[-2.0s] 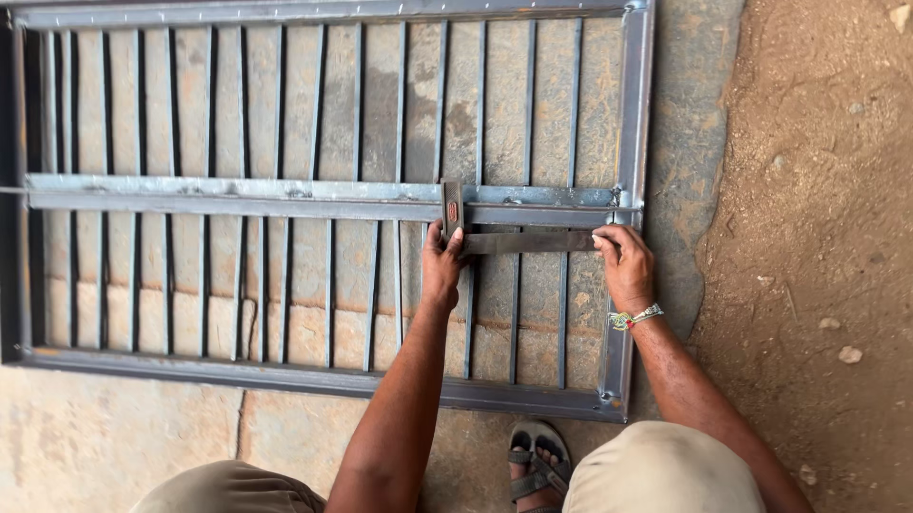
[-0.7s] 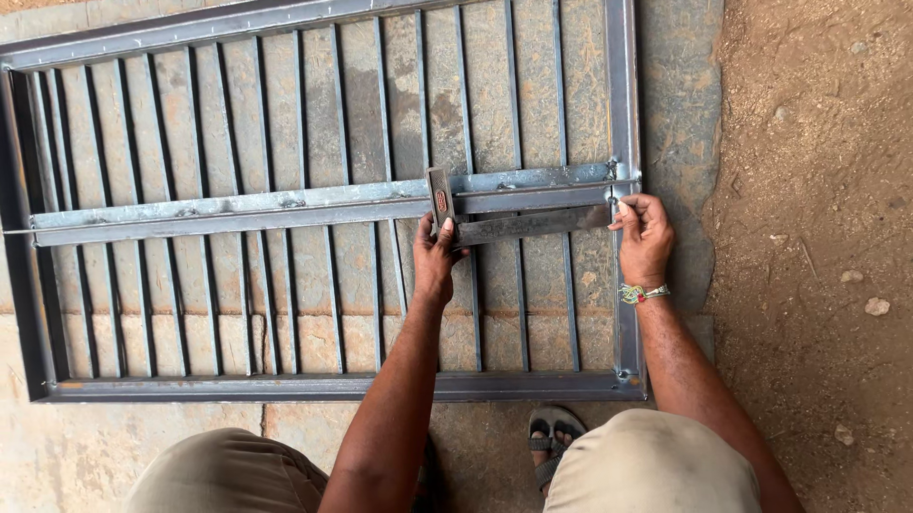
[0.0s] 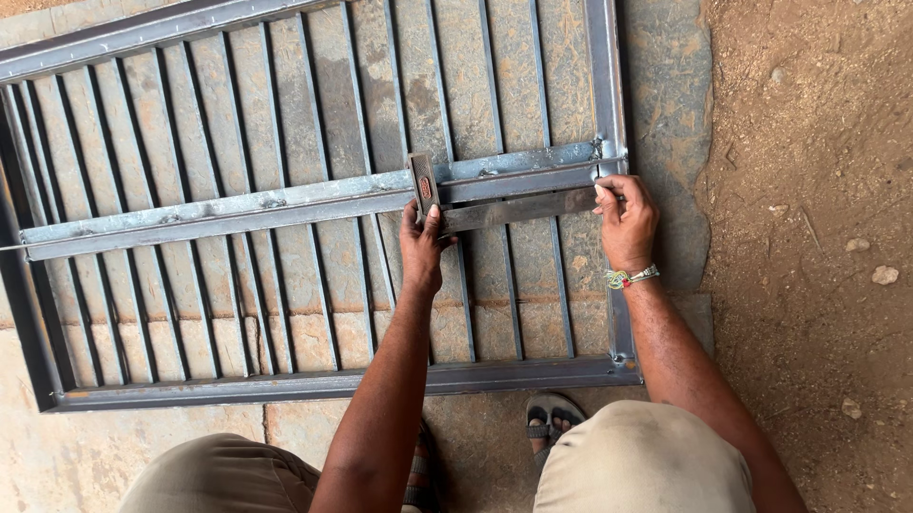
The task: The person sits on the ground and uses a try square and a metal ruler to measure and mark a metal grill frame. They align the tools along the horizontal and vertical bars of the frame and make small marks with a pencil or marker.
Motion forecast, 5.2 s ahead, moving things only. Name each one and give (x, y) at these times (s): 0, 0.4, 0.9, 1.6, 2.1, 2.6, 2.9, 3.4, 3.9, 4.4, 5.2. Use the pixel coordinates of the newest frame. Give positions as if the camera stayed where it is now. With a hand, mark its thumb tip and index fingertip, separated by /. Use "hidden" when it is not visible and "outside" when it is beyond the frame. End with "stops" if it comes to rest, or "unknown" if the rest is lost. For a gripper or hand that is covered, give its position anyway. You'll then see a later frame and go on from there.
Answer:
small white chalk piece: (598, 188) (569, 189) (554, 191) (554, 190) (553, 189) (553, 188) (553, 187) (551, 185) (516, 195) stops
right hand: (599, 187)/(599, 180) (571, 189)/(574, 185) (555, 189)/(559, 187) (554, 191)/(559, 187) (554, 189)/(558, 186) (554, 189)/(558, 185) (553, 189)/(557, 185) (553, 184)/(560, 186) (517, 195)/(520, 193) stops

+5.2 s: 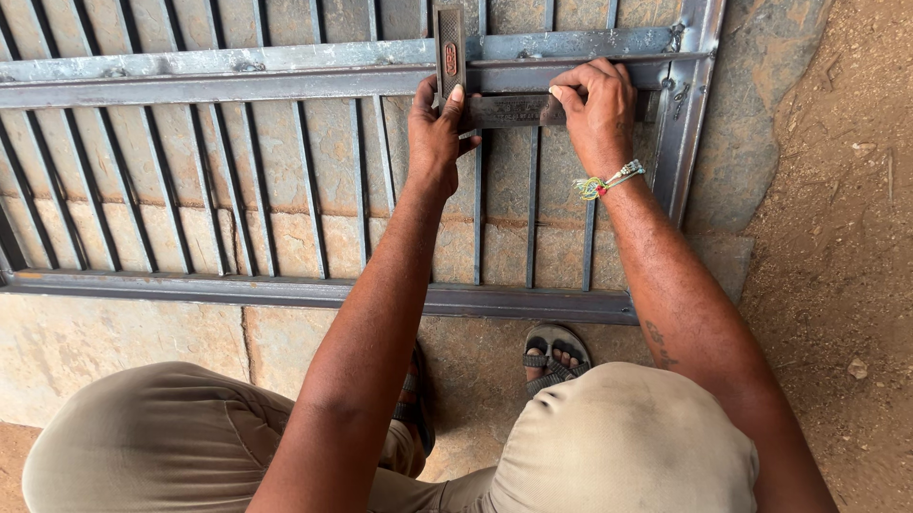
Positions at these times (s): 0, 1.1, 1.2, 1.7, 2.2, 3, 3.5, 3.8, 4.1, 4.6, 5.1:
metal try square: (502, 110) (502, 110) (502, 111) (501, 110) (502, 111) (506, 112) (506, 112) (506, 111) (504, 112) (502, 115) (503, 171)
small white chalk piece: (552, 88) (550, 92) (550, 91) (547, 90) (546, 84) (501, 93) (502, 91) (501, 89) (502, 88) (500, 86) (518, 71)
left hand: (458, 91)/(450, 78) (458, 88)/(448, 70) (457, 89)/(447, 70) (458, 88)/(449, 70) (460, 90)/(452, 71) (473, 90)/(462, 75) (476, 90)/(464, 73) (475, 91)/(463, 73) (475, 89)/(465, 71) (474, 93)/(464, 73) (451, 164)/(441, 144)
right hand: (553, 90)/(558, 89) (545, 84)/(551, 81) (544, 84)/(549, 82) (542, 83)/(547, 84) (544, 80)/(551, 83) (502, 95)/(506, 93) (504, 91)/(508, 87) (504, 89)/(509, 88) (505, 89)/(509, 88) (502, 88)/(507, 85) (521, 71)/(522, 60)

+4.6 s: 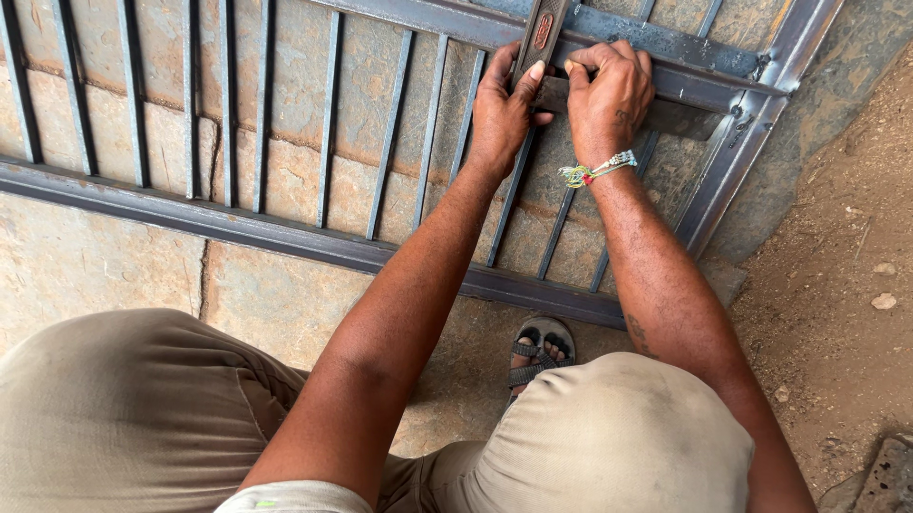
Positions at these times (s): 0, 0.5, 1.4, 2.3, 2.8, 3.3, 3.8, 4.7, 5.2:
metal try square: (561, 95) (544, 155) (523, 257) (517, 267) (524, 269) (523, 262) (518, 251) (519, 252) (509, 250)
small white chalk piece: (568, 64) (595, 54) (626, 266) (613, 278) (618, 285) (616, 275) (619, 267) (612, 291) (602, 293)
left hand: (542, 64)/(531, 37) (493, 135)/(480, 109) (489, 223)/(479, 202) (481, 243)/(458, 221) (483, 247)/(466, 232) (488, 242)/(467, 222) (484, 229)/(467, 206) (480, 232)/(466, 202) (466, 227)/(449, 197)
right hand: (569, 67)/(576, 65) (597, 56)/(604, 43) (628, 265)/(626, 260) (613, 282)/(615, 277) (620, 285)/(622, 280) (618, 272)/(617, 269) (618, 267)/(619, 259) (611, 288)/(612, 281) (604, 289)/(609, 284)

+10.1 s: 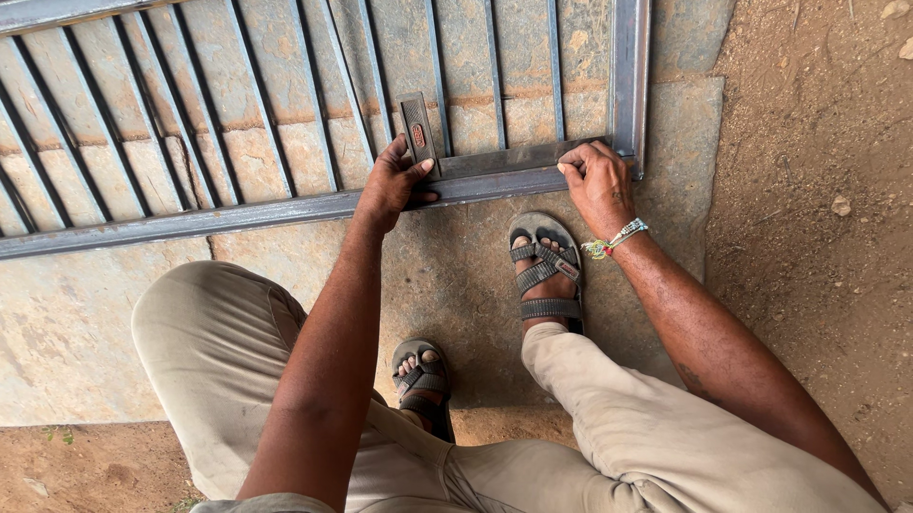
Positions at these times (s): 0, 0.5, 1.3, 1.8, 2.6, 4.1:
small white chalk piece: (559, 167) (558, 167) (560, 171) (520, 178) (517, 173) (477, 177)
left hand: (428, 162)/(418, 137) (430, 162)/(424, 139) (433, 161)/(428, 137) (437, 161)/(418, 131) (440, 162)/(420, 131) (457, 154)/(438, 121)
right hand: (563, 165)/(567, 164) (561, 167)/(566, 165) (565, 171)/(568, 169) (523, 176)/(529, 175) (518, 171)/(523, 169) (476, 175)/(483, 172)

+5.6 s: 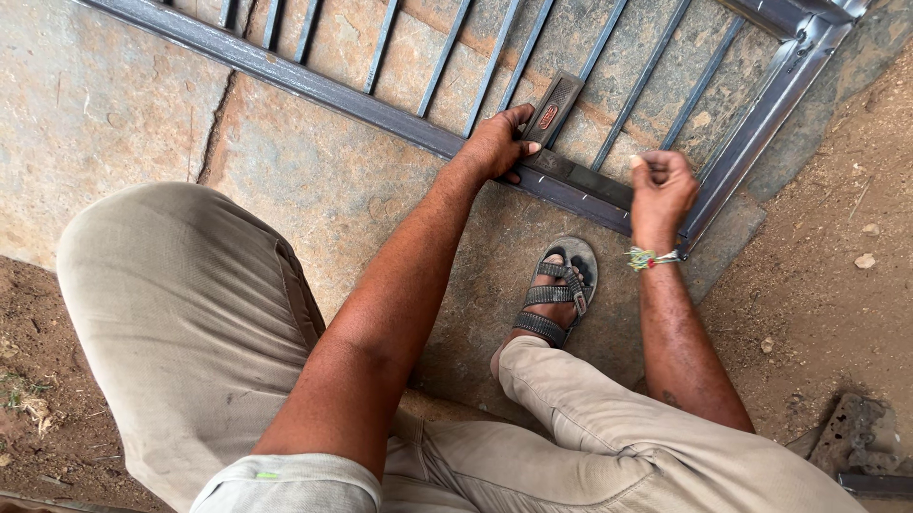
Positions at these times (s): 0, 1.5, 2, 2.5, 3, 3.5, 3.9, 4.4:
metal try square: (561, 168) outside (436, 112) (433, 116) (431, 113) (432, 112) stops
small white chalk piece: (633, 160) (734, 128) (579, 163) (551, 166) (550, 161) (551, 159) (554, 159) (568, 158)
left hand: (536, 149)/(535, 109) outside (391, 78)/(397, 53) (383, 80)/(390, 56) (384, 79)/(380, 44) (386, 75)/(380, 39) (388, 81)/(380, 39) (397, 80)/(399, 39)
right hand: (637, 161)/(644, 159) (752, 133)/(759, 131) (580, 160)/(578, 152) (551, 164)/(556, 158) (549, 157)/(554, 157) (551, 155)/(555, 154) (552, 153)/(557, 153) (568, 154)/(572, 152)

